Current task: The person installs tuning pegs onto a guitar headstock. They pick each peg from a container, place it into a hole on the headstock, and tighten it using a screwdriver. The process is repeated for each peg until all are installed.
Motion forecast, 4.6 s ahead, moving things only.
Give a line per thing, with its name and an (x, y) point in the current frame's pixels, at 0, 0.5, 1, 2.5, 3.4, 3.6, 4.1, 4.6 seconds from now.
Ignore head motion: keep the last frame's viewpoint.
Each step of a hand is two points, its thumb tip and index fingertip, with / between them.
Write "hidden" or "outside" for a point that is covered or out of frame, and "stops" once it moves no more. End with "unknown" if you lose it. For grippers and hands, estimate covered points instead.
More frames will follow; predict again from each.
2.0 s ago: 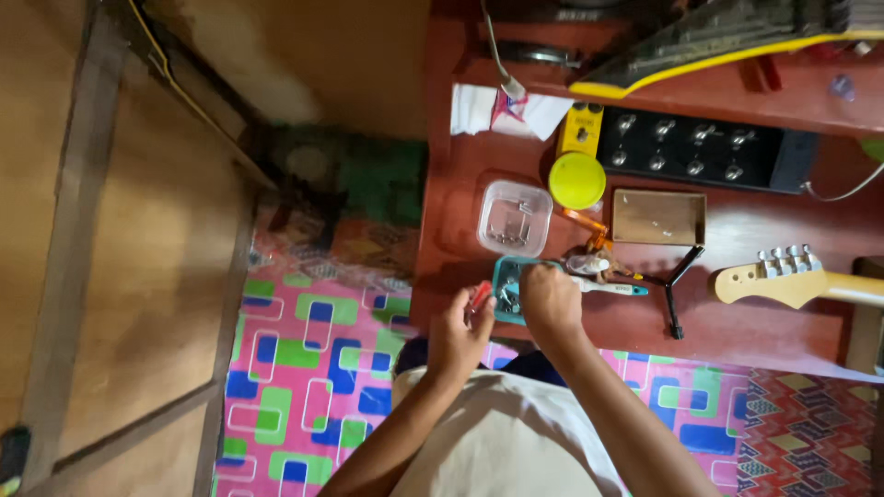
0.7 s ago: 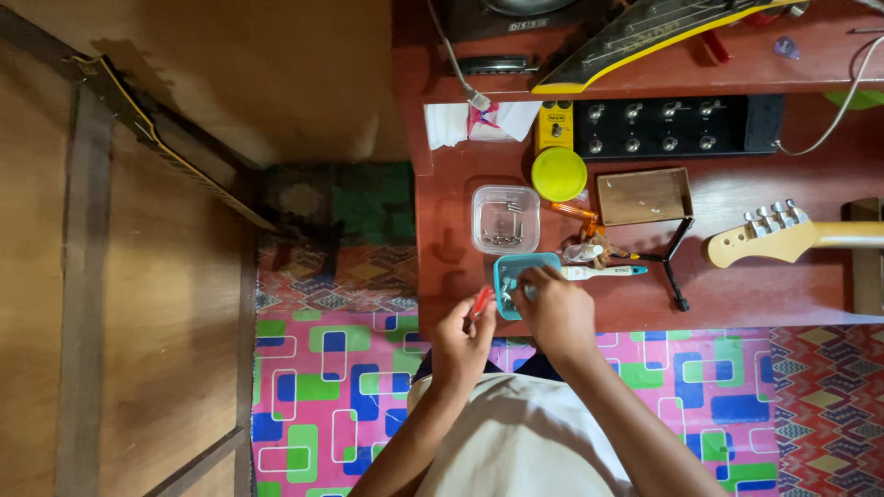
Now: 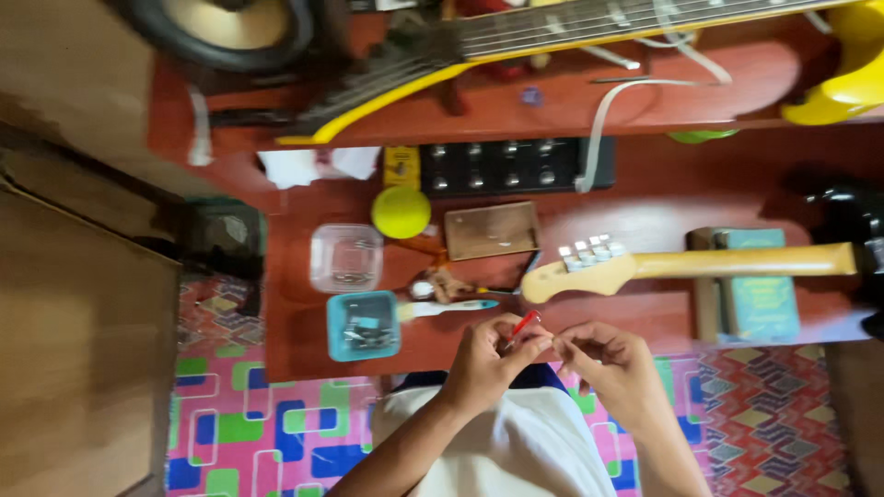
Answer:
red-handled screwdriver: (524, 327) (568, 275) (562, 272) (632, 299) (686, 249) (688, 249) (681, 246) (664, 238)
left hand: (544, 339)/(546, 342) (564, 275)/(573, 256) (564, 273)/(570, 259) (611, 302)/(624, 280) (583, 266)/(583, 264) (581, 267)/(581, 265) stops
right hand: (558, 346)/(556, 350) (593, 274)/(592, 264) (586, 275)/(588, 273) (624, 308)/(606, 283) (701, 248)/(691, 244) (703, 241)/(692, 238) (700, 239)/(689, 238) (652, 241)/(659, 227)

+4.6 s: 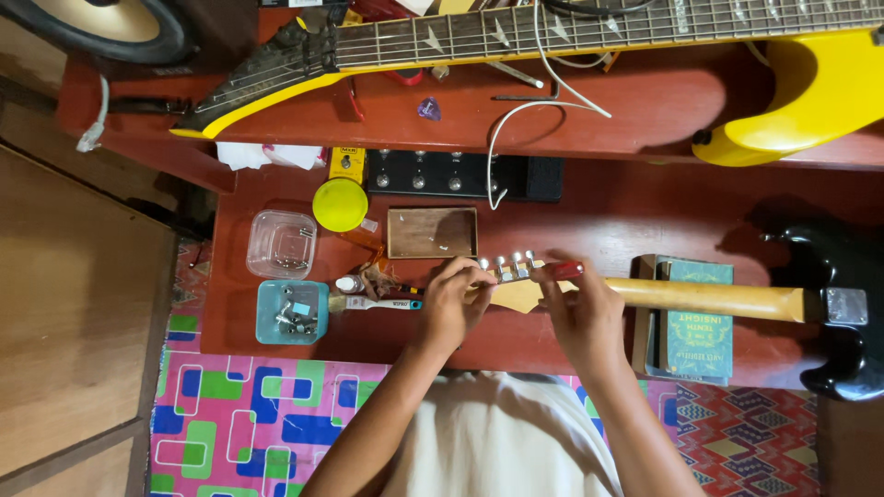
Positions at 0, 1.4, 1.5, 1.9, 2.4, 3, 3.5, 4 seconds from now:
red-handled screwdriver: (555, 273) (531, 277) (530, 278) (533, 277) (534, 273) (541, 268) (543, 259) (532, 263)
left hand: (491, 289)/(494, 286) (545, 284)/(549, 264) (546, 285)/(556, 263) (552, 279)/(561, 264) (551, 283)/(553, 261) (553, 278)/(542, 233) (546, 264)/(550, 251) (554, 275)/(545, 243)
right hand: (543, 275)/(552, 261) (531, 295)/(523, 270) (536, 286)/(526, 268) (536, 275)/(541, 277) (529, 275)/(546, 271) (528, 278)/(533, 283) (529, 269)/(550, 268) (532, 268)/(536, 269)

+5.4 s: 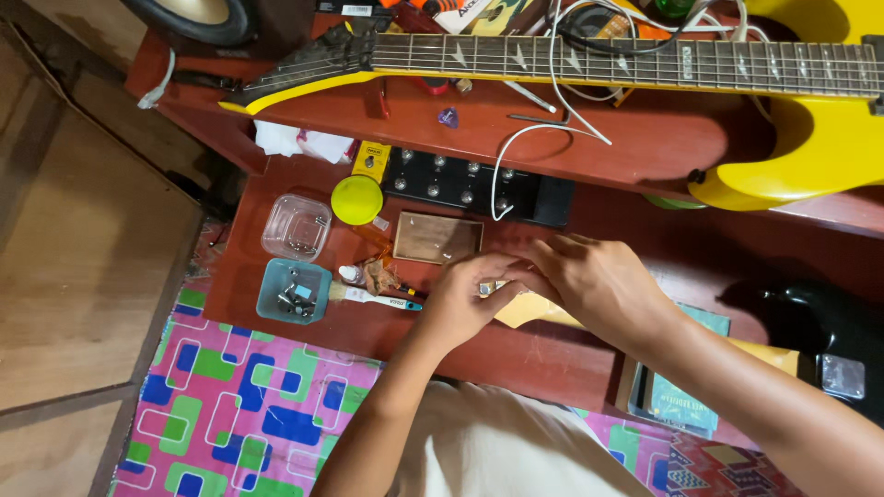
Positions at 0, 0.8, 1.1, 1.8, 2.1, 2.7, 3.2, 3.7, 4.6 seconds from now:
red-handled screwdriver: (508, 279) (367, 253) (220, 292) (203, 307) (193, 290) (318, 281) (438, 247) (445, 263) (429, 263)
chrome tuning peg: hidden hidden hidden hidden (269, 299) (332, 329) (459, 274) (461, 285) (464, 283)
left hand: (527, 286)/(525, 263) (362, 270)/(380, 255) (223, 301)/(241, 302) (201, 319)/(212, 319) (196, 305)/(204, 315) (331, 306)/(326, 309) (444, 261)/(442, 278) (449, 270)/(438, 279) (442, 269)/(435, 274)
right hand: (516, 273)/(542, 268) (586, 286)/(566, 309) (312, 349)/(305, 337) (302, 298)/(298, 304) (245, 303)/(253, 289) (331, 341)/(327, 324) (459, 290)/(455, 285) (464, 297)/(462, 285) (471, 300)/(469, 276)

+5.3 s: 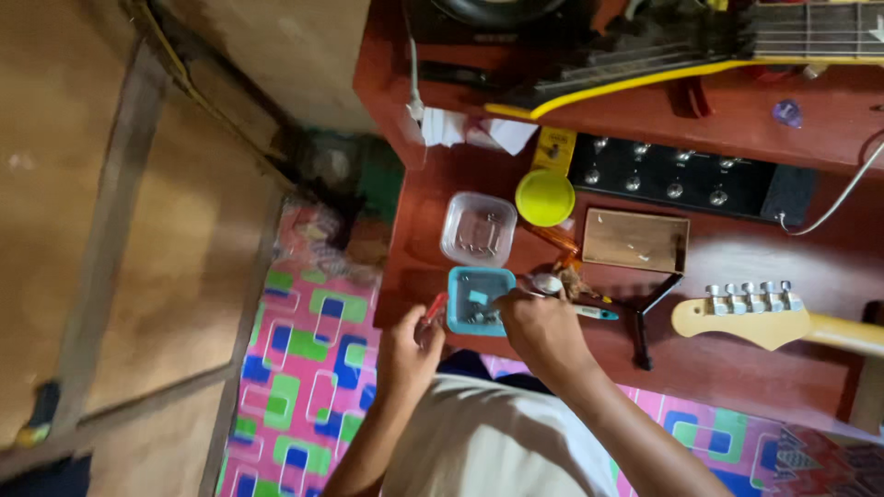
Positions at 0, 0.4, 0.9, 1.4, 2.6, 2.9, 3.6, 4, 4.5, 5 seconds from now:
red-handled screwdriver: (432, 311) (436, 312) (443, 315) (442, 313) (750, 343) (730, 323) (718, 314) (713, 312) (726, 342) outside
left hand: (439, 325)/(438, 322) (449, 331)/(438, 310) (448, 325)/(442, 310) (448, 327)/(445, 312) (764, 345)/(749, 355) (720, 327)/(737, 309) (711, 319)/(725, 311) (710, 318)/(717, 310) (717, 353)/(730, 341) (746, 329)/(748, 303)
right hand: (514, 305)/(514, 321) (482, 305)/(487, 310) (469, 303)/(471, 311) (463, 313)/(471, 313) (769, 349)/(766, 352) (732, 329)/(735, 320) (730, 328)/(731, 325) (730, 327)/(726, 322) (764, 340)/(754, 319) outside/(880, 364)

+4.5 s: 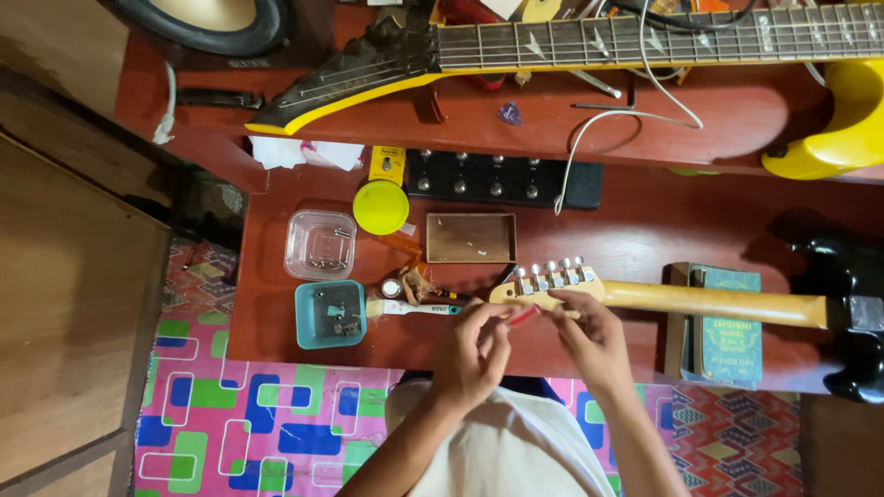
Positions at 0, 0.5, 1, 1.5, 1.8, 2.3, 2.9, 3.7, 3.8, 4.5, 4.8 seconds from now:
red-handled screwdriver: (522, 316) (647, 324) (628, 307) (628, 301) (619, 291) (611, 291) (587, 276) (592, 277) (593, 281) (594, 265) (602, 266)
left hand: (504, 327)/(518, 315) (537, 302)/(533, 279) (534, 296)/(531, 284) (532, 296)/(528, 282) (535, 297)/(528, 284) (633, 299)/(638, 278) (609, 286)/(620, 270) (617, 288)/(616, 257) (632, 303)/(628, 272) (623, 274)/(629, 247) (621, 270)/(623, 252)
right hand: (557, 311)/(550, 293) (666, 314)/(625, 315) (640, 295)/(612, 306) (634, 286)/(608, 300) (606, 280)/(602, 293) (595, 298)/(596, 288) (578, 293)/(579, 277) (581, 288)/(589, 278) (571, 290)/(596, 286) (579, 268)/(588, 269) (587, 278)/(595, 277)

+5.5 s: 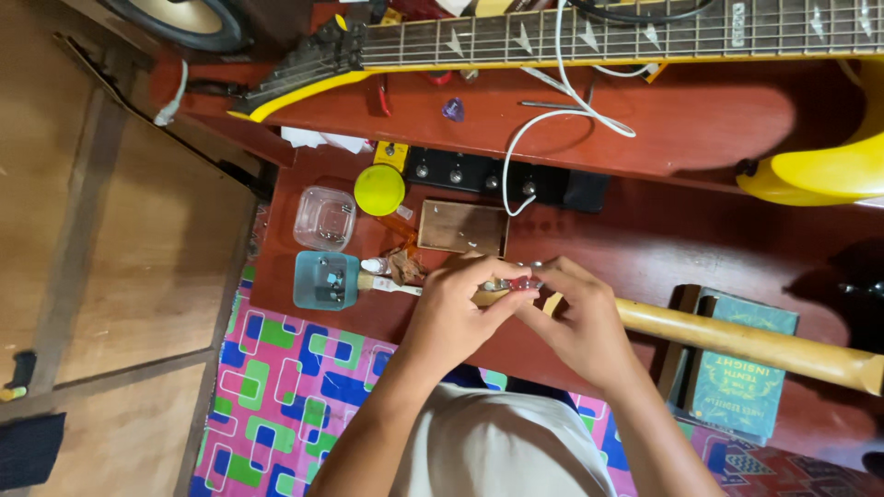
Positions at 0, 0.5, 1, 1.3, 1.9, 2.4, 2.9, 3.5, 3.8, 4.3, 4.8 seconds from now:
red-handled screwdriver: (521, 284) (297, 250) (223, 289) (239, 288) (271, 275) (255, 286) (293, 283) (444, 266) (443, 263) (446, 270) (448, 273)
chrome tuning peg: hidden hidden hidden hidden (324, 287) (325, 283) (299, 316) (458, 277) (460, 281) stops
left hand: (526, 296)/(527, 270) (303, 258)/(329, 236) (228, 289)/(248, 280) (247, 289)/(258, 281) (272, 273)/(287, 274) (257, 285)/(275, 280) (304, 297)/(314, 300) (449, 279)/(447, 284) (455, 269)/(451, 276) (463, 275)/(456, 281) (465, 276)/(464, 281)
right hand: (517, 300)/(521, 291) (389, 313)/(390, 309) (352, 288)/(347, 301) (345, 294)/(341, 298) (319, 297)/(320, 268) (320, 289)/(326, 271) (294, 328)/(311, 322) (457, 304)/(465, 283) (463, 293)/(469, 281) (467, 293)/(468, 279) (475, 293)/(469, 287)

